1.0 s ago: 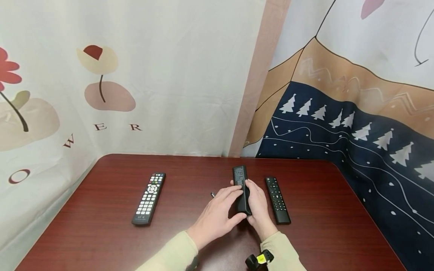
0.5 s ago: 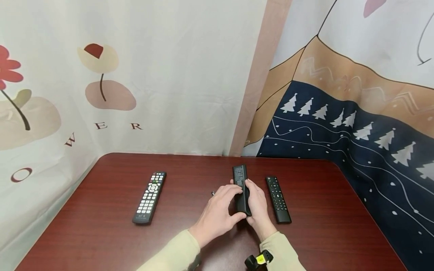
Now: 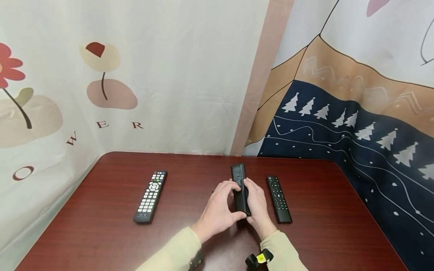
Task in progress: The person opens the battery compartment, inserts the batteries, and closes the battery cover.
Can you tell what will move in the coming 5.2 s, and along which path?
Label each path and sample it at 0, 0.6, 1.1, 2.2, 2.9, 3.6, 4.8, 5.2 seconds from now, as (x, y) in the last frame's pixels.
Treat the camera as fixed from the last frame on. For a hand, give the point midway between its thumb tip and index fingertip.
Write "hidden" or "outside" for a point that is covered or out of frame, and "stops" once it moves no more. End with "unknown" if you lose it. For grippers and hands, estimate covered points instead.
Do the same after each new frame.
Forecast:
black battery cover: (241, 202) (239, 202) (236, 201) (228, 200) (214, 198) (206, 200) (201, 204) (201, 205)
left hand: (237, 202) (237, 203) (232, 199) (219, 195) (206, 191) (200, 193) (196, 196) (196, 197)

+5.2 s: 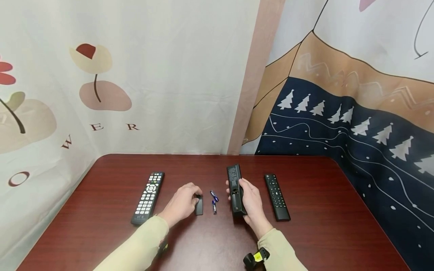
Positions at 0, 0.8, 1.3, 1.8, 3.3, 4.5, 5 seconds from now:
blue and silver battery: (214, 207) (214, 207) (214, 207) (215, 206) (219, 199) (226, 198) (227, 199)
left hand: (194, 198) (206, 204) (208, 208) (209, 208) (212, 202) (220, 199) (221, 200)
right hand: (232, 178) (232, 177) (232, 178) (231, 178) (228, 180) (224, 183) (223, 184)

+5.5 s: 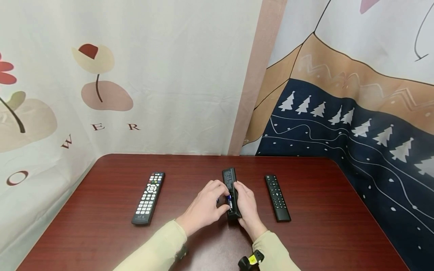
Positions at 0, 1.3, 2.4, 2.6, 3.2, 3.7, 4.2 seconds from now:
left hand: (223, 202) (227, 203) (222, 200) (220, 200) (217, 202) (213, 202) (213, 203)
right hand: (225, 183) (228, 180) (230, 181) (230, 180) (233, 180) stops

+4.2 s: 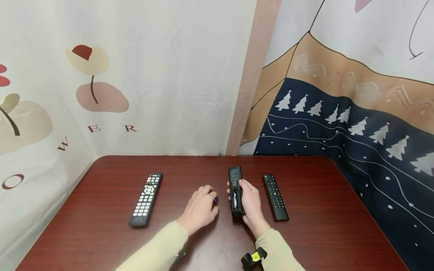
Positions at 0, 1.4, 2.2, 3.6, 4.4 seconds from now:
blue and silver battery: (215, 200) hidden (213, 202) (223, 199) (231, 199)
left hand: (211, 203) (209, 204) (208, 203) (220, 200) (227, 199)

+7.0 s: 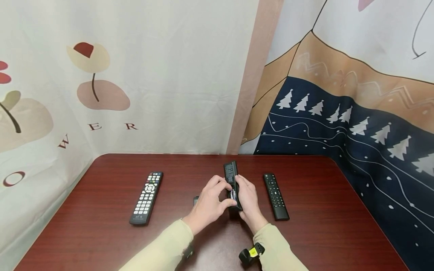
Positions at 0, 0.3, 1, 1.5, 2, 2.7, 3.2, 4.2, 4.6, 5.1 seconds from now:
left hand: (229, 197) (227, 197) (218, 195) (211, 194) (202, 193) (198, 199) (197, 202) (196, 204) (196, 204) (199, 199)

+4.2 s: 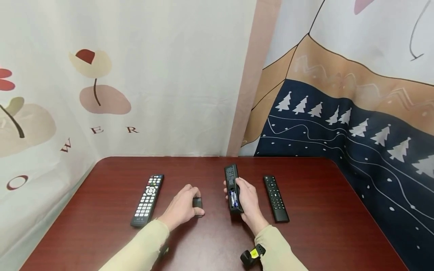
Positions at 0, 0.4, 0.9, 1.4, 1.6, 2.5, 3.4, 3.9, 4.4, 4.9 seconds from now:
black battery cover: (197, 205) (198, 207) (201, 207) (206, 205) (208, 204) (214, 200) (220, 197) (225, 200) (227, 202) (228, 203)
left hand: (196, 207) (196, 206) (199, 201) (203, 199) (206, 199) (211, 193) (217, 191) (220, 192) stops

